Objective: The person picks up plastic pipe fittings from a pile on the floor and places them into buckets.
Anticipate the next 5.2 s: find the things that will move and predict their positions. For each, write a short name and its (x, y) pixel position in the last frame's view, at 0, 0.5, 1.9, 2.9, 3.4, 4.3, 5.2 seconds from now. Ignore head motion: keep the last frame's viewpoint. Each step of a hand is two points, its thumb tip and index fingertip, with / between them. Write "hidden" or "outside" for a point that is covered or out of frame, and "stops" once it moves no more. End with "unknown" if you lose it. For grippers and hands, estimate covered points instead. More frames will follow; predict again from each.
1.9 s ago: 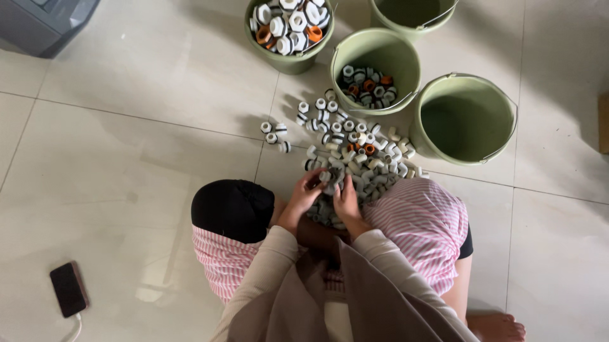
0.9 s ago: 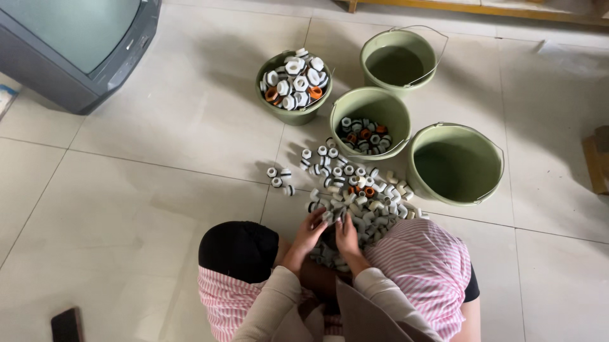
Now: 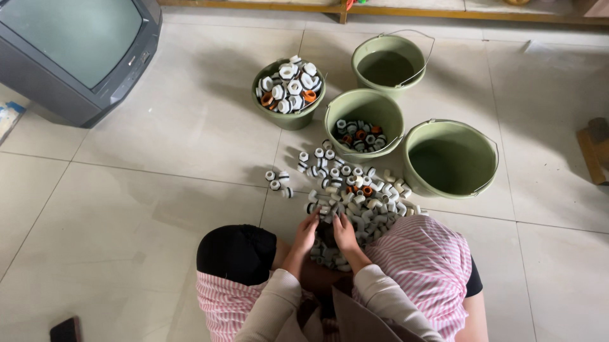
gray cleaning cloth: (326, 231) (326, 233) (322, 203) (331, 195) (326, 191) (324, 202) (324, 201)
white fitting with black washer: (324, 218) (323, 220) hidden (325, 191) (322, 184) (320, 185) (323, 188)
left hand: (318, 217)/(320, 205) (328, 224)/(324, 208) (315, 190)/(316, 188) (323, 190)/(325, 185) (320, 181)/(322, 183) (317, 183)/(318, 180) (317, 184)/(318, 187)
right hand: (336, 213)/(343, 211) (326, 210)/(332, 208) (330, 184)/(328, 191) (338, 179)/(335, 183) (331, 178)/(333, 184) (324, 176)/(332, 181) (325, 183)/(322, 197)

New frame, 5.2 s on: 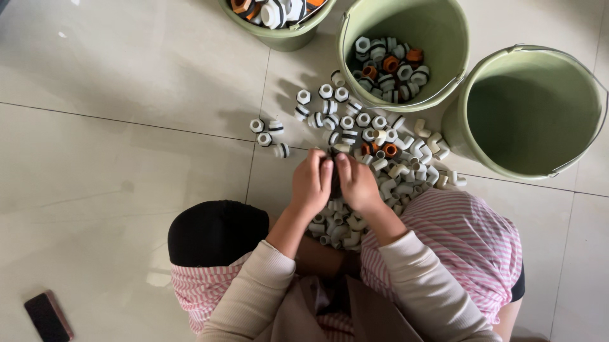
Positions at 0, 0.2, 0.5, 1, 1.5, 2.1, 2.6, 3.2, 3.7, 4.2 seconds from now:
gray cleaning cloth: (335, 181) (342, 187) (346, 186) (357, 118) (365, 132) (354, 174) (357, 199) (341, 196) (341, 193) (359, 182)
white fitting with black washer: (335, 163) (336, 163) (339, 166) (406, 86) hidden hidden hidden hidden hidden hidden
white fitting with black washer: (281, 150) (281, 150) (281, 150) (281, 150) (281, 150) (306, 158) (316, 165) (330, 174) (335, 171) (342, 172)
white fitting with black washer: (265, 140) (265, 140) (265, 140) (265, 140) (264, 139) (301, 144) (317, 154) (307, 148) stops
white fitting with black washer: (257, 125) (257, 125) (257, 125) (257, 125) (256, 125) (279, 119) stops
white fitting with black washer: (275, 127) (275, 127) (275, 127) (275, 127) (275, 127) (296, 128) stops
left hand: (328, 160)/(327, 161) (340, 169)/(338, 159) (339, 171)/(344, 161) (314, 144)/(312, 126) (275, 156)/(259, 126) (309, 162)/(311, 152) (306, 157)/(317, 162) (321, 159)/(323, 164) (320, 155)/(329, 162) (327, 151)/(334, 166)
right hand: (338, 156)/(332, 168) (344, 143)/(339, 157) (340, 144)/(332, 151) (412, 102)/(388, 106) (400, 122)/(391, 128) (376, 167)/(375, 167) (373, 179)/(379, 163) (338, 188)/(335, 178) (348, 179)/(341, 172) (353, 169)/(353, 167)

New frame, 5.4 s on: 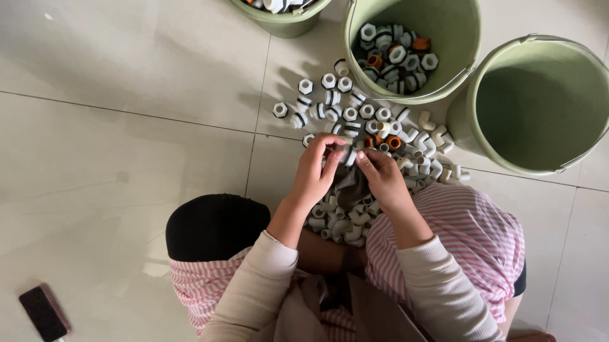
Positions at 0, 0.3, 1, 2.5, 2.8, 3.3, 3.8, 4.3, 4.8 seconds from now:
gray cleaning cloth: (349, 184) (352, 180) (352, 189) (362, 173) (357, 172) (372, 166) (371, 171) (372, 169) (365, 177)
white fitting with black washer: (346, 155) (348, 146) (350, 155) (352, 154) (342, 142) (344, 155) (346, 156) (338, 155) (342, 162)
left hand: (339, 146)/(342, 141) (349, 158)/(343, 129) (358, 172)/(355, 139) (348, 161)/(353, 144) (340, 153)/(341, 136) (329, 143)/(359, 141) (334, 157)/(343, 147) (321, 160)/(333, 144) (346, 167)/(340, 151)
right hand: (362, 153)/(354, 164) (360, 151)/(351, 153) (359, 158)/(352, 152) (355, 164)/(363, 142) (365, 158)/(362, 143) (361, 158)/(361, 151) (364, 155)/(366, 150) (362, 158)/(363, 153) (355, 167)/(355, 162)

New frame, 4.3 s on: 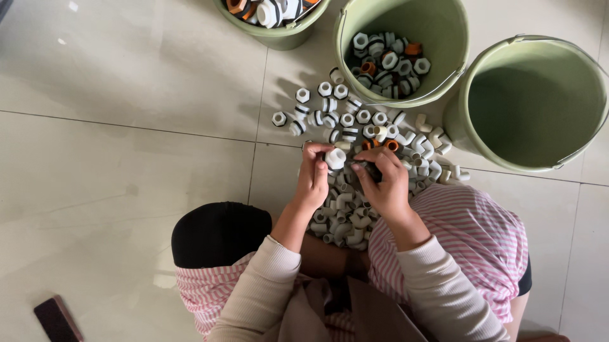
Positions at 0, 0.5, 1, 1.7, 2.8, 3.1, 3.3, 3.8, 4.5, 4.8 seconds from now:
gray cleaning cloth: (366, 171) (360, 180) (359, 197) (359, 173) (362, 178) (354, 177) (354, 179) stops
white fitting with black washer: (334, 159) (339, 166) (355, 180) (334, 149) (351, 159) (342, 161) (343, 162) (344, 161) (347, 153) (351, 160)
left hand: (318, 164)/(330, 149) (343, 170)/(337, 155) (356, 192)/(349, 176) (332, 157)/(322, 139) (349, 166)/(351, 137) (349, 162)/(346, 146) (354, 173)/(341, 140) (354, 172)/(339, 141) (352, 165)/(349, 135) (354, 175)/(350, 149)
right hand: (357, 161)/(357, 156) (350, 170)/(350, 165) (360, 160)/(354, 166) (385, 147)/(377, 145) (362, 152)/(364, 149) (350, 159)/(350, 154) (350, 162)/(351, 156) (347, 160)/(350, 156) (355, 156)/(356, 152) (373, 149)/(369, 152)

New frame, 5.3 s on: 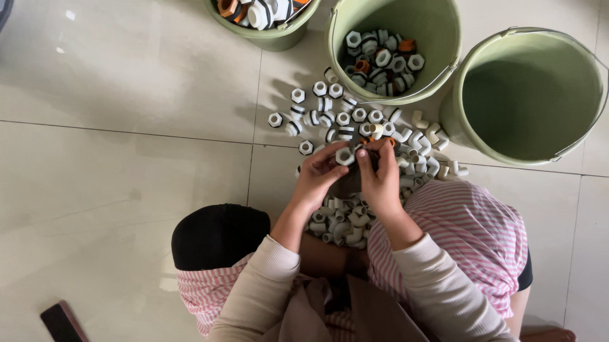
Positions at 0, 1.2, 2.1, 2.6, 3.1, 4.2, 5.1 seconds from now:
white fitting with black washer: (345, 156) (378, 92) hidden hidden hidden hidden hidden
white fitting with black washer: (306, 147) hidden (329, 145) (327, 169) (328, 168) (334, 160) (330, 168)
left hand: (349, 167)/(344, 142) (375, 103)/(370, 87) (317, 140)/(322, 133) (316, 157)/(325, 163) (317, 150)/(326, 152) (327, 171)/(328, 160) (322, 158)/(326, 159)
right hand: (365, 149)/(367, 149) (381, 139)/(372, 141) (381, 141)/(371, 142) (338, 169)/(335, 167) (337, 168)/(338, 156) (346, 160)/(349, 152) (340, 171)/(340, 158)

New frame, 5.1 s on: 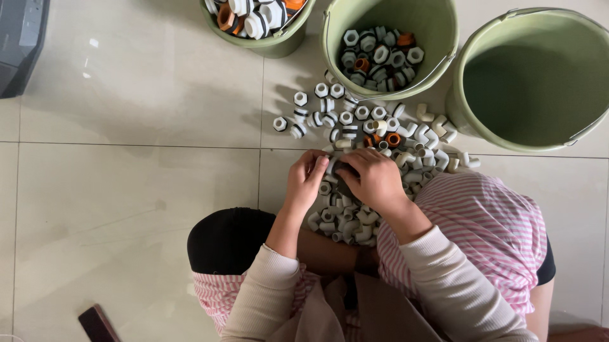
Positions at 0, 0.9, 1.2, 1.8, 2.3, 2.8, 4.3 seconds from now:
gray cleaning cloth: (346, 181) (346, 183) (347, 183) (346, 174) (316, 159) (297, 156) (285, 154)
white fitting with black washer: (330, 165) (332, 162) (335, 163) (335, 159) (337, 162) (342, 165) (420, 220)
left hand: (323, 157)/(327, 157) (332, 163)/(331, 152) (336, 176)/(334, 143) (319, 156)/(321, 155) (294, 156)/(301, 154) (251, 151)/(254, 146) (264, 143)/(267, 168)
right hand: (341, 168)/(341, 155) (344, 162)/(341, 154) (349, 161)/(341, 154) (349, 164)/(345, 147) (331, 171)/(335, 152) (337, 173)/(340, 153) (413, 250)/(413, 199)

